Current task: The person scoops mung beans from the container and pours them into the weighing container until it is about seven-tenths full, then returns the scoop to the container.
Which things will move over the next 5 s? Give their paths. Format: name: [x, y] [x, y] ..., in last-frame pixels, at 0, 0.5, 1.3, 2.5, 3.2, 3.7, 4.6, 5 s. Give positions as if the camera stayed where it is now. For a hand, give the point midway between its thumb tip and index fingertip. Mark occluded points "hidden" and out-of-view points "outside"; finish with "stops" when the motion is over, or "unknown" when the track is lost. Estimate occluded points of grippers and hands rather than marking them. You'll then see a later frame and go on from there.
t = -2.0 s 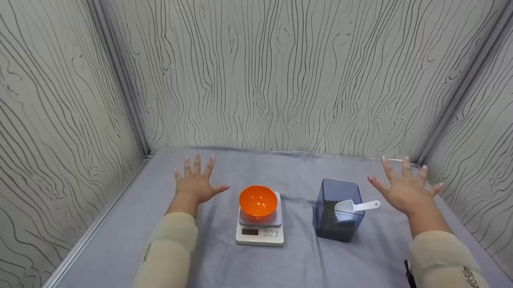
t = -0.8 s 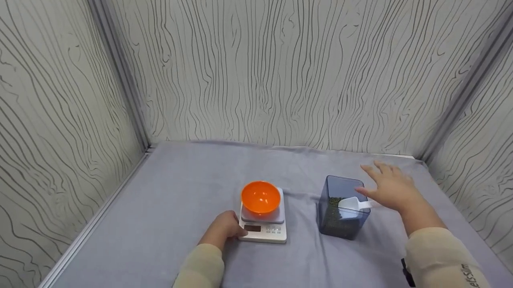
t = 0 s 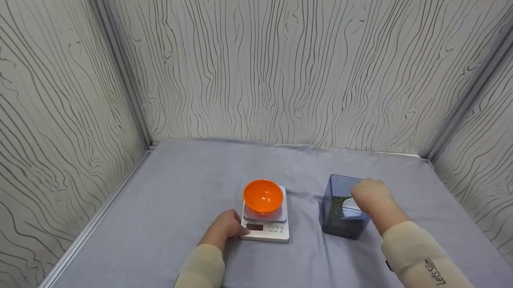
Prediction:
white plastic scoop: [353, 206] [346, 203] [341, 206] [351, 202] [361, 199] [361, 197] [310, 179] [293, 188]
right hand: [369, 207] [362, 207] [356, 210] [368, 209] [381, 210] [380, 211] [328, 190] [310, 195]

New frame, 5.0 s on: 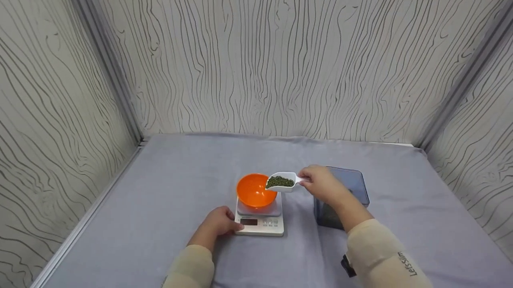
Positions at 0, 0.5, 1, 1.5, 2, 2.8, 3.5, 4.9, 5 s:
white plastic scoop: [287, 182] [281, 180] [272, 180] [322, 167] [355, 191] [350, 196] [347, 200] [345, 195] [347, 194]
right hand: [305, 188] [299, 186] [294, 184] [342, 174] [365, 186] [350, 199] [358, 203] stops

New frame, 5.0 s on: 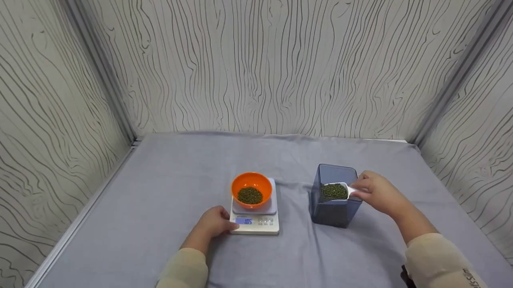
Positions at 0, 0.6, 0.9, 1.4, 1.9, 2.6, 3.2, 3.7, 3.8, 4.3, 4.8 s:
white plastic scoop: [341, 191] [345, 190] [347, 188] [350, 188] [350, 185] [302, 171] [274, 181] [267, 174] [266, 175] [301, 161] [348, 190]
right hand: [355, 199] [361, 199] [364, 199] [369, 199] [368, 196] [321, 181] [289, 187] [285, 177] [283, 177] [318, 169] [359, 182]

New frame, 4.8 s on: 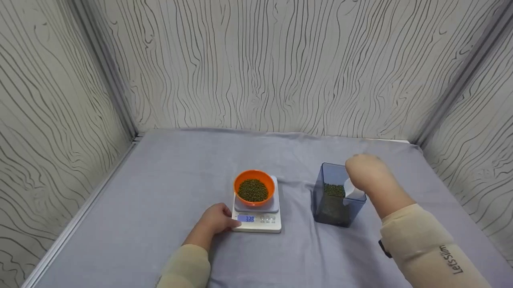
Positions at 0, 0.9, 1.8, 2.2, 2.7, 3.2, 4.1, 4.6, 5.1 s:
white plastic scoop: [352, 189] [340, 196] [335, 191] [339, 188] [345, 190] [350, 188] [353, 186] [333, 171] [286, 174]
right hand: [363, 181] [351, 199] [346, 198] [352, 195] [360, 200] [368, 199] [372, 198] [352, 183] [305, 183]

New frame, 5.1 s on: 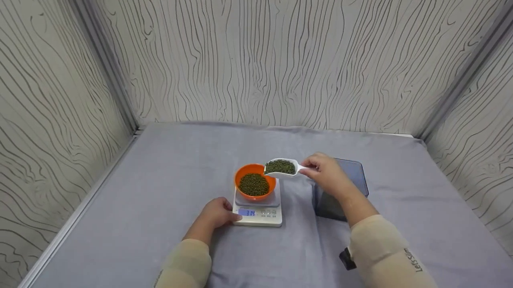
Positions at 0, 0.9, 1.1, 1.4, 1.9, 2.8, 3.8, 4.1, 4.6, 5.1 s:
white plastic scoop: [287, 168] [270, 167] [270, 167] [291, 157] [349, 159] [346, 183] [337, 183] [336, 182] [338, 179] [343, 180]
right hand: [306, 178] [289, 171] [288, 169] [310, 163] [366, 165] [356, 181] [350, 189] [347, 188] [350, 185] [358, 188]

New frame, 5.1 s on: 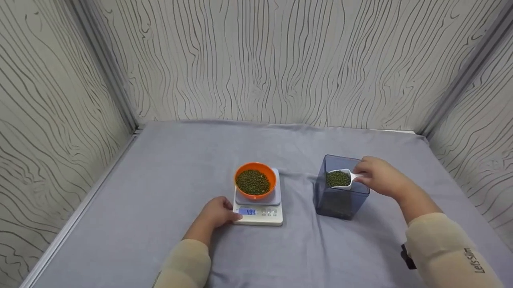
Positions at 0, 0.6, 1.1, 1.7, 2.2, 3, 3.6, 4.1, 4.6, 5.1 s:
white plastic scoop: [345, 178] [350, 181] [355, 180] [356, 179] [347, 166] [285, 170] [277, 166] [271, 165] [285, 158] [345, 151]
right hand: [359, 186] [367, 191] [374, 191] [374, 192] [366, 180] [303, 179] [294, 171] [290, 168] [304, 164] [363, 157]

